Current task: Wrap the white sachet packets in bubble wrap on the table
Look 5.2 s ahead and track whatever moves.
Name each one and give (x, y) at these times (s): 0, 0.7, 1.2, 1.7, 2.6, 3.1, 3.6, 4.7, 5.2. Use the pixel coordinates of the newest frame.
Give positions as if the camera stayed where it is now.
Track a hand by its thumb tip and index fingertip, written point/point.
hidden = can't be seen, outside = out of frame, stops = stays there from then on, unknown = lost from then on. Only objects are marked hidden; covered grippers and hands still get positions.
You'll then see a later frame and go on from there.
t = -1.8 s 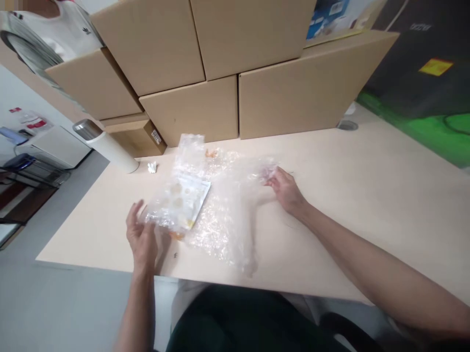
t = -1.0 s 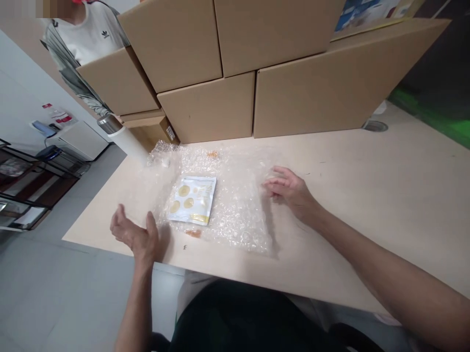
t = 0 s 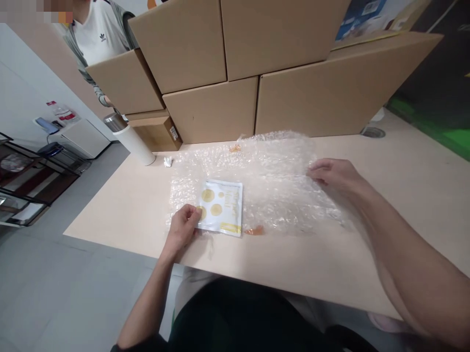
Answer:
white sachet with yellow circles: (221, 206) (193, 206) (191, 204) (219, 201) (231, 197) (282, 182) (279, 183) (254, 189) (256, 190)
clear bubble wrap sheet: (250, 186) (242, 192) (242, 194) (250, 189) (257, 188) (280, 175) (279, 174) (258, 194) (259, 196)
left hand: (202, 209)/(197, 217) (172, 216)/(173, 222) (173, 213)/(170, 218) (208, 210)/(221, 195) (213, 201)/(203, 187) (307, 212)/(303, 187) (310, 218)/(301, 197) unknown
right hand: (304, 171)/(310, 170) (212, 214)/(204, 205) (188, 234)/(186, 213) (220, 213)/(210, 200) (240, 200)/(237, 207) (299, 191)/(288, 191) (279, 162)/(284, 167) (258, 165)/(264, 154) (255, 193)/(256, 164)

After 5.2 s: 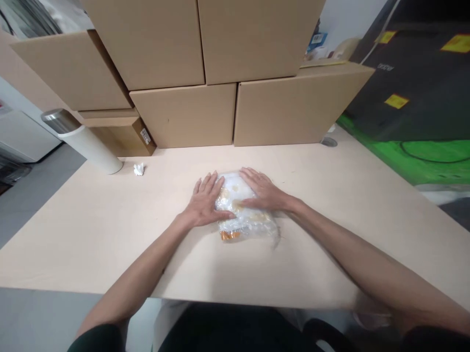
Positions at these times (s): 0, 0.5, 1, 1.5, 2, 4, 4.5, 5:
white sachet with yellow circles: (238, 198) (238, 199) (238, 203) (237, 200) (239, 198) (195, 198) (215, 215) (216, 215)
clear bubble wrap sheet: (242, 206) (241, 208) (241, 207) (239, 205) (243, 204) (222, 198) (225, 206) (223, 208)
left hand: (234, 216)/(226, 179) (230, 224)/(223, 179) (232, 232)/(232, 190) (230, 231)/(232, 189) (228, 226)/(226, 183) (173, 217)/(168, 196) (149, 242)/(135, 235) (194, 232)/(191, 219)
right hand: (238, 203)/(237, 172) (245, 215)/(237, 174) (248, 223)/(243, 178) (247, 222)/(244, 177) (251, 208)/(254, 173) (269, 165)/(272, 169) (295, 163)/(304, 151) (230, 207)/(231, 196)

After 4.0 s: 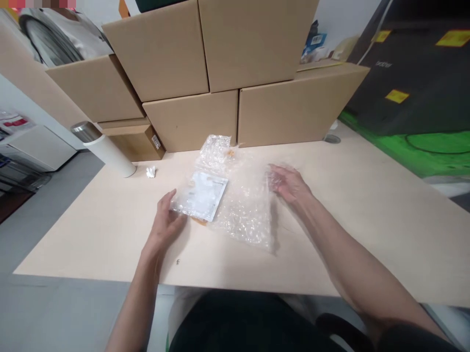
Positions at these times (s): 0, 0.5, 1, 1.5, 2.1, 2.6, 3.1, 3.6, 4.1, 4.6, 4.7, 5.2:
white sachet with yellow circles: (204, 196) (223, 211) (223, 211) (191, 200) (178, 202) (181, 206) (190, 219) (221, 197) (224, 200) (259, 197) (271, 190) (268, 181)
clear bubble wrap sheet: (229, 196) (232, 203) (230, 204) (230, 204) (230, 204) (232, 202) (236, 201) (250, 193) (254, 193) (272, 186) (270, 180) (267, 177)
left hand: (184, 213)/(179, 195) (164, 235)/(151, 230) (204, 226)/(201, 215) (170, 213)/(165, 200) (159, 209)/(151, 202) (168, 213)/(157, 216) (169, 226)/(164, 239) (226, 225)/(226, 219) (232, 221)/(225, 206) (255, 195)/(252, 182) (276, 197)/(275, 183) (292, 206)/(290, 196)
right hand: (272, 162)/(276, 166) (298, 160)/(306, 149) (237, 203)/(237, 193) (200, 200)/(200, 195) (187, 207)/(184, 202) (208, 210)/(208, 200) (215, 206)/(210, 202) (229, 190)/(213, 200) (235, 204)/(238, 213) (262, 190)/(253, 192) (278, 190)/(269, 188) (279, 175)/(288, 178)

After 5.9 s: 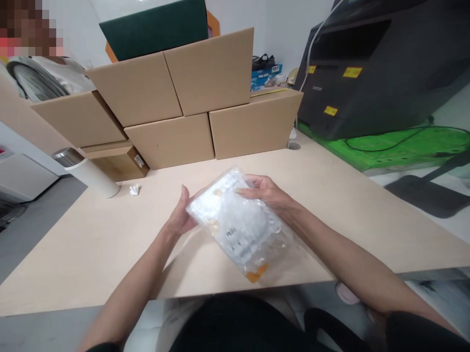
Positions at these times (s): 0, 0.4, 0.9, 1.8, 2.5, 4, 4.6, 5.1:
white sachet with yellow circles: (235, 215) (219, 201) (218, 203) (217, 201) (202, 195) (208, 213) (195, 214) (173, 217)
clear bubble wrap sheet: (240, 223) (224, 205) (223, 210) (222, 205) (211, 202) (224, 210) (224, 210) (222, 206)
left hand: (185, 184)/(218, 189) (206, 198)/(191, 187) (211, 225)/(202, 190) (224, 229)/(215, 194) (165, 193)/(171, 189) (191, 227)/(191, 229) (175, 219)/(176, 216) (147, 228)/(149, 220)
right hand: (238, 192)/(236, 188) (221, 185)/(225, 175) (229, 216)/(224, 182) (235, 197)/(237, 184) (252, 182)/(254, 175) unknown

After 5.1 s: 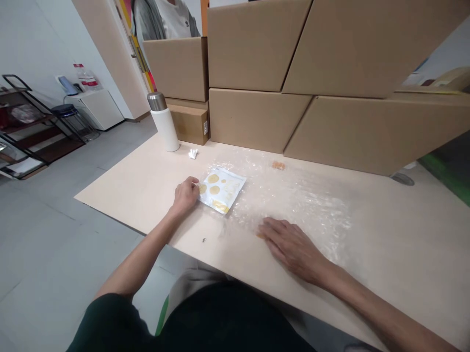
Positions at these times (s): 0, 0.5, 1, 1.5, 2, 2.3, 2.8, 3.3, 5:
white sachet with yellow circles: (221, 190) (223, 189) (221, 187) (223, 185) (261, 187) (257, 185) (272, 189) (311, 191) (275, 196)
clear bubble wrap sheet: (273, 201) (277, 198) (277, 198) (277, 195) (287, 191) (288, 192) (298, 193) (303, 187) (273, 204)
left hand: (196, 188)/(199, 183) (193, 187)/(197, 185) (198, 189)/(199, 187) (213, 179)/(208, 183) (274, 191)/(267, 196) (270, 200)/(267, 197) (275, 175)/(268, 170) (329, 214)/(328, 203) unknown
right hand: (270, 240)/(258, 229) (250, 208)/(246, 198) (238, 191)/(239, 183) (230, 186)/(227, 193) (271, 193)/(272, 195) (273, 188)/(268, 187) (290, 177)/(275, 182) (343, 201)/(338, 196) (288, 183)/(282, 175)

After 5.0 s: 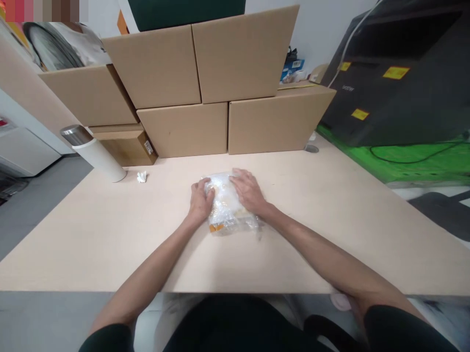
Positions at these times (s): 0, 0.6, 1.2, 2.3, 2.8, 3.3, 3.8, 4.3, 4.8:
white sachet with yellow circles: (228, 198) (224, 193) (224, 191) (225, 194) (213, 191) (196, 199) (206, 213) stops
clear bubble wrap sheet: (232, 203) (230, 205) (230, 205) (231, 202) (227, 199) (225, 205) (225, 209) (226, 208) (222, 212)
right hand: (232, 183)/(227, 177) (237, 218)/(229, 182) (237, 219)/(229, 182) (245, 196)/(245, 188) (256, 184)/(259, 179) (277, 180)/(281, 175) (286, 173)/(292, 171) (272, 169)/(280, 166) (238, 199)/(238, 192)

